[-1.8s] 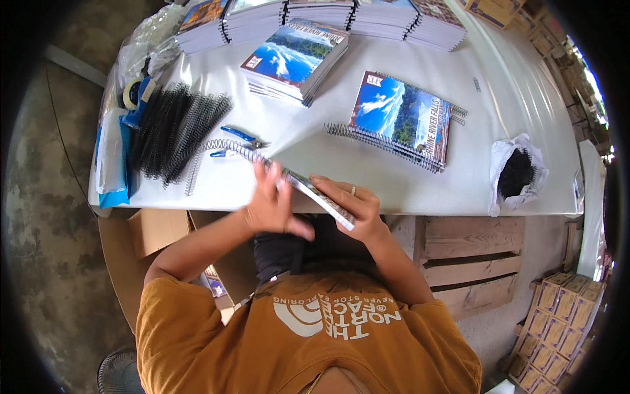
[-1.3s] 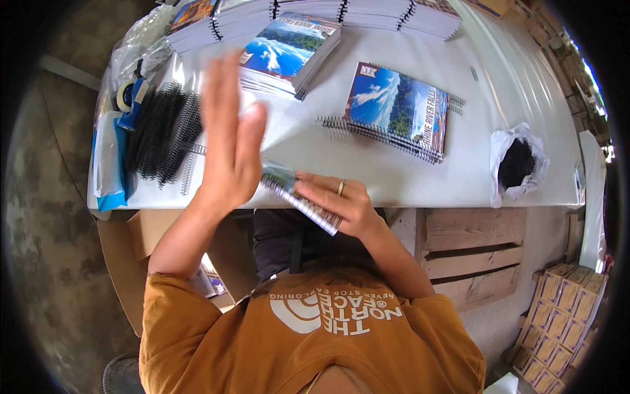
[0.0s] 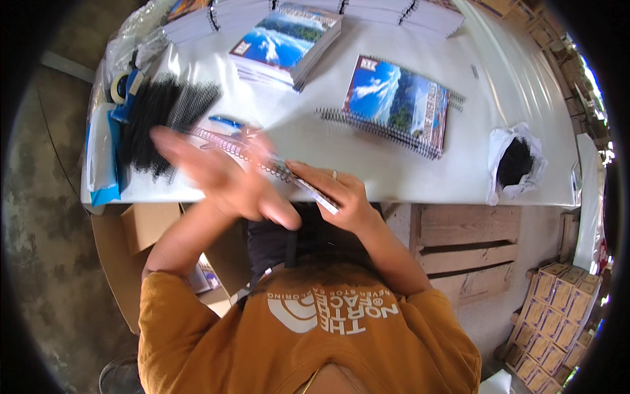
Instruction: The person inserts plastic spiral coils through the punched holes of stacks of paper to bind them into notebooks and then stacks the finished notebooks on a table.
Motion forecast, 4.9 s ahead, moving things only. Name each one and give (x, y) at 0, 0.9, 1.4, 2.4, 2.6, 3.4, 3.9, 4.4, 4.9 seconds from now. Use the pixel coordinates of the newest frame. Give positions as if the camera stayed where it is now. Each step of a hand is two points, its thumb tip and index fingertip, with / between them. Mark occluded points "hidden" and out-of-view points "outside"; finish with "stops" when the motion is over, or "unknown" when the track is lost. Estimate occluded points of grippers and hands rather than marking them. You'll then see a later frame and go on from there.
waterfall-cover notebook: (276, 169) (294, 146) (341, 188) (407, 102) stops
black spiral coil: (246, 154) (279, 122) (362, 161) (423, 80) (419, 76) stops
waterfall-cover notebook: (285, 37) (285, 37) (285, 37) (285, 37) (285, 37) (305, 163) (327, 147) stops
black spiral coil: hidden hidden hidden hidden hidden hidden hidden (236, 122) (207, 133)
left hand: (314, 242)/(305, 192) (336, 235)/(298, 174) (316, 150)/(319, 139) (362, 93)/(352, 90) (362, 92)/(352, 90) (219, 140)/(216, 124) (170, 113)/(165, 114) (239, 119)/(240, 129) (247, 128)/(246, 110)
right hand: (308, 193)/(295, 170) (297, 207)/(312, 143) (339, 162)/(349, 155) (435, 123)/(435, 130) (432, 123)/(437, 129) (350, 164)/(348, 151) (358, 160)/(357, 135) (360, 155)/(361, 133) (358, 165)/(354, 144)

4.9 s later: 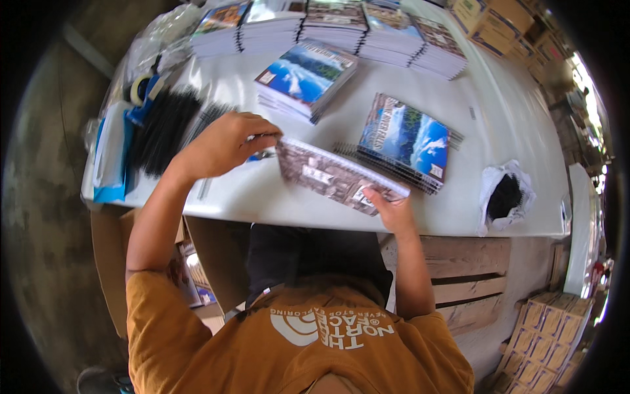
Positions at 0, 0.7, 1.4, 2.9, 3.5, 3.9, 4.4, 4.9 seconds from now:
waterfall-cover notebook: (337, 175) (294, 200) (299, 208) (278, 204) (286, 192) (285, 190) (306, 178) (280, 197)
black spiral coil: (231, 150) (247, 162) (256, 169) (273, 177) (269, 167) (260, 164) (281, 150) (276, 188)
left hand: (269, 150)/(270, 134) (269, 189)/(216, 140) (276, 211)/(234, 162) (301, 219)/(262, 166) (313, 248)/(292, 186) (319, 268)/(305, 210) (181, 243)/(165, 244) (143, 218)/(156, 218)
right hand: (363, 194)/(361, 174) (338, 222)/(327, 199) (328, 228)/(327, 205) (304, 224)/(298, 199) (308, 220)/(306, 191) (312, 219)/(306, 195) (338, 201)/(337, 180) (308, 223)/(305, 198)

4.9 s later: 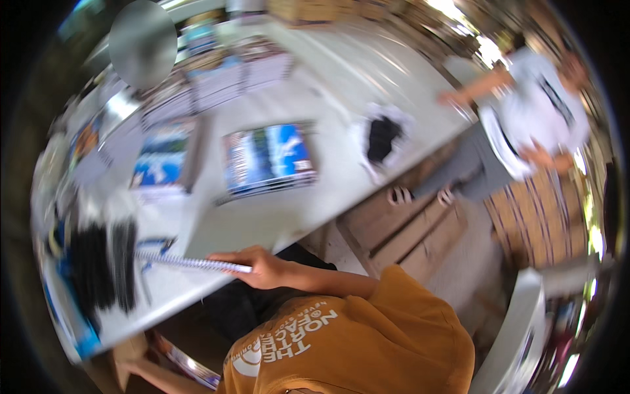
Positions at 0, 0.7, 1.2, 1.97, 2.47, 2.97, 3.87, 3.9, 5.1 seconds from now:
waterfall-cover notebook: (200, 264) (197, 248) (207, 237) (221, 214) (224, 214) (210, 231) (191, 246) (187, 248) (253, 259)
black spiral coil: (187, 261) (187, 234) (203, 204) (201, 186) (205, 185) (204, 205) (183, 239) (182, 238) (228, 221)
left hand: (121, 342)/(131, 337) (92, 350)/(85, 345) unknown
right hand: (227, 272)/(211, 255) (217, 249)/(207, 234) (227, 223)/(224, 222) (233, 209)/(232, 202) (234, 212)/(232, 204) (228, 227)/(222, 221) (225, 256)/(214, 238) (225, 257)/(215, 240) (215, 239)/(213, 235)

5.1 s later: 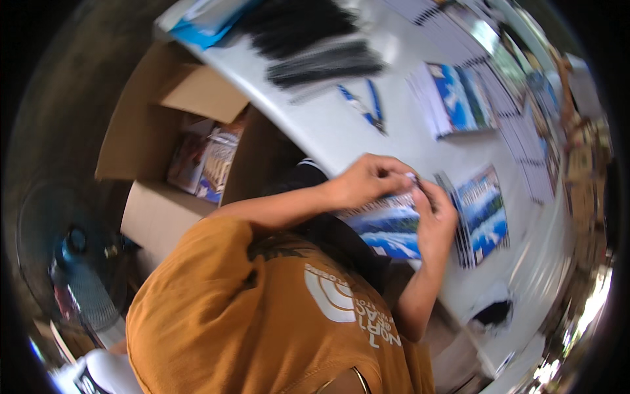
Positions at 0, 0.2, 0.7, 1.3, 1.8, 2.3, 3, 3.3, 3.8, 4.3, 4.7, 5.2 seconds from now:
waterfall-cover notebook: (386, 225) (370, 220) (372, 211) (490, 213) (470, 205) (466, 212) (483, 213) stops
black spiral coil: (423, 192) (404, 193) (394, 210) (424, 203) (442, 198) (432, 204) (459, 204) stops
left hand: (406, 183)/(412, 181) (396, 180)/(402, 179) (391, 199)/(401, 185) (488, 191)/(504, 157) (431, 2)/outside outside outside outside outside outside outside outside
right hand: (415, 191)/(415, 185) (401, 190)/(405, 183) (403, 208)/(415, 205) (485, 264)/(488, 269) (470, 253)/(480, 260) (468, 260)/(477, 266) (432, 116)/(451, 104) (378, 22)/(403, 27) (378, 20)/(411, 27) (376, 20)/(412, 24) (378, 22)/(414, 24) (409, 23)/(411, 28)

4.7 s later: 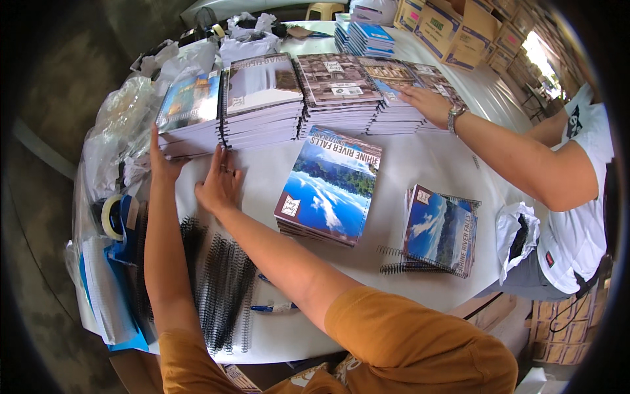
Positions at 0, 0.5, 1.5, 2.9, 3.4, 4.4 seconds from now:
stack of castle-cover notebooks: (189, 110) (176, 128) (314, 306) (468, 248) (487, 142) (469, 148)
left hand: (150, 128)/(170, 134) (140, 139)/(151, 152) (220, 384)/(167, 322) (436, 303)/(426, 254) (490, 151)/(480, 155) (477, 139)/(442, 143)
right hand: (203, 182)/(225, 145) (222, 153)/(228, 150) (415, 353)/(379, 201) (489, 281)/(473, 236) (500, 147)/(484, 142) (480, 140)/(466, 144)

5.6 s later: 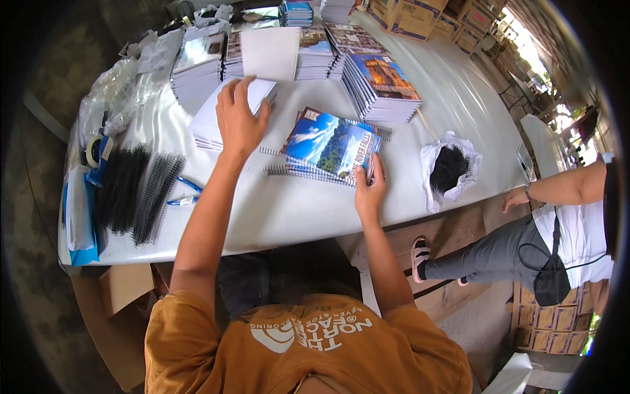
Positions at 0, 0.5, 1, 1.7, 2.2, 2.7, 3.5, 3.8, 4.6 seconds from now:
waterfall-cover notebook: (331, 144) (329, 144) (327, 142) (327, 142) (329, 160) stops
black spiral coil: (307, 164) (301, 172) (304, 169) (314, 168) (315, 189) (311, 185) (311, 185) (311, 185) hidden
waterfall-cover notebook: (231, 111) (233, 113) (230, 104) (230, 111) (230, 111) (234, 125) (256, 215) (252, 216) (256, 201)
left hand: (266, 101)/(253, 77) (262, 50)/(259, 23) (224, 122)/(223, 106) (280, 134)/(265, 118) (284, 161)/(273, 124) (199, 146)/(202, 133) (230, 228)/(221, 208) (166, 184)/(155, 179) (187, 190)/(193, 200)
right hand: (359, 168)/(373, 155) (361, 166)/(375, 160) (353, 161)/(373, 153) (365, 159)/(377, 155) (370, 178)/(388, 170) (316, 193)/(342, 161) (285, 221)/(289, 205) (290, 223)/(280, 209) (297, 205)/(294, 186)

